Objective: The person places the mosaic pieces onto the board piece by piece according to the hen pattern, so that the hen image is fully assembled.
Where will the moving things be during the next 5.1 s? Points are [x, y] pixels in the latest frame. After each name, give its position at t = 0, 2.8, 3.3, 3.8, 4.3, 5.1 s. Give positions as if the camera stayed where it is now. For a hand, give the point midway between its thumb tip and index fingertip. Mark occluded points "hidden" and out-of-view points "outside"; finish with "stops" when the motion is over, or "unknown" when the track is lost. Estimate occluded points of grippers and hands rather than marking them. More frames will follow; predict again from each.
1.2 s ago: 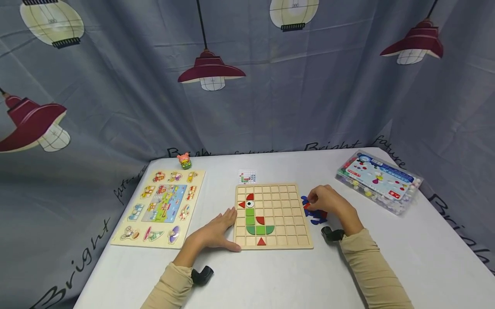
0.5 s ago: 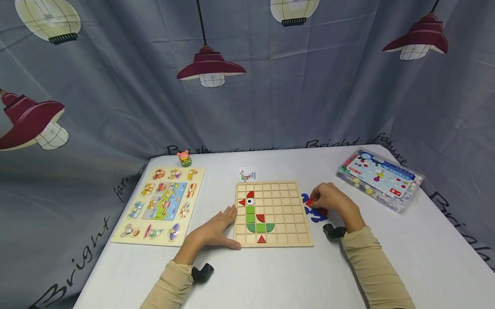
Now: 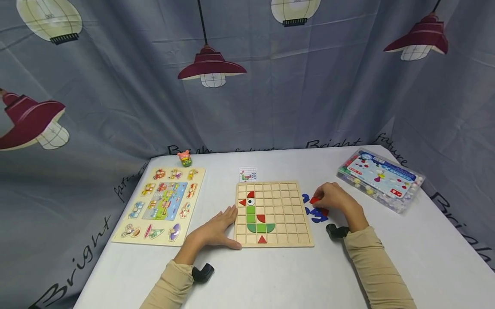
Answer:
red square mosaic piece: [314, 200] [269, 219] stops
right hand: [319, 204] [273, 221] [274, 220] [280, 216] [294, 213] [327, 212]

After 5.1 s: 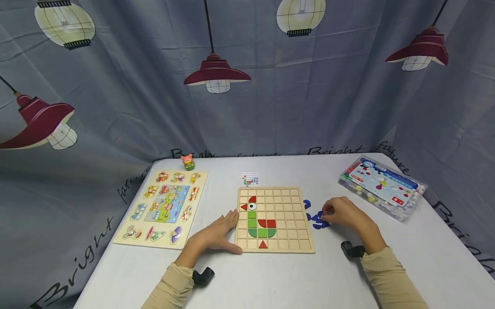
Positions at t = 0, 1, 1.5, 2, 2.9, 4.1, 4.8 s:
red quarter-circle mosaic piece: [327, 215] [327, 213] [330, 212] [331, 210] [325, 208] [285, 219] [280, 223]
right hand: [328, 217] [334, 216] [337, 216] [335, 215] [327, 212] [287, 222] [283, 225]

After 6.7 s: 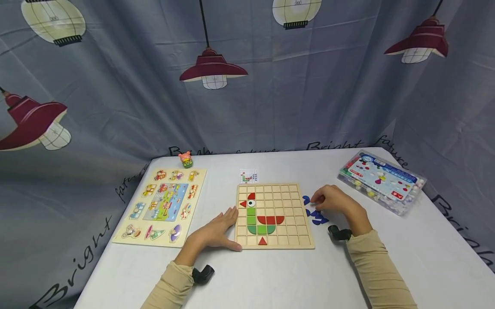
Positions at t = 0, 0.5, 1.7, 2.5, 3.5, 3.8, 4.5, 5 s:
blue semicircle mosaic piece: hidden [318, 208] [319, 203] [313, 198] [280, 211] stops
right hand: [318, 207] [323, 210] [325, 206] [319, 201] [286, 212] stops

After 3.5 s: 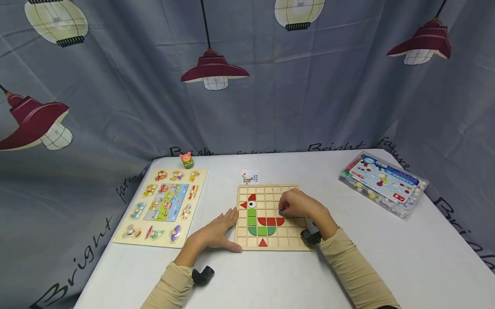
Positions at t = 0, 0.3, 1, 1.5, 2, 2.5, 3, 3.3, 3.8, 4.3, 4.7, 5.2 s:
blue semicircle mosaic piece: [306, 199] [306, 199] [306, 199] [306, 199] [306, 199] [306, 199] [307, 198] [306, 198] [312, 198] [320, 202] [322, 203] [316, 198]
right hand: [286, 214] [285, 217] [286, 215] [286, 215] [295, 206] [313, 208] [316, 204] [313, 199] [316, 201] [324, 206] [326, 207] [320, 200]

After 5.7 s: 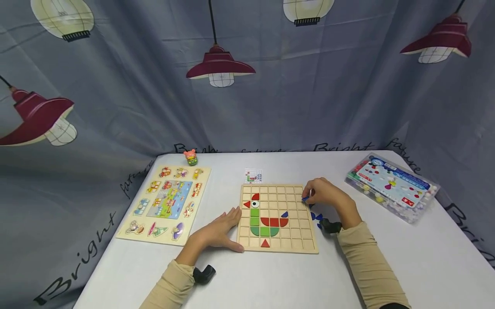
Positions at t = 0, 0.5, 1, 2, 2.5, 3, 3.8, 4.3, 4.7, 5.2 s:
blue semicircle mosaic piece: [306, 198] [293, 204] stops
blue semicircle mosaic piece: [312, 204] [312, 204] [312, 204] [312, 204] [311, 204] [311, 201] [313, 197] [314, 198] [313, 197] [299, 207]
right hand: [310, 201] [298, 207] [298, 208] [313, 201] [316, 205] [316, 206] [318, 200] [319, 201] [318, 200] [305, 210]

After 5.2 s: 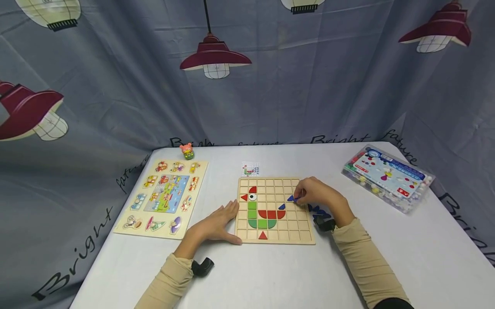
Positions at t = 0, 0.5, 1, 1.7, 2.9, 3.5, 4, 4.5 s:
blue semicircle mosaic piece: [316, 208] [316, 208] [316, 208] [316, 208] [318, 201] [319, 201] [307, 203] [292, 215]
right hand: [302, 202] [297, 209] [296, 210] [308, 201] [323, 202] [324, 203] [312, 206] [298, 218]

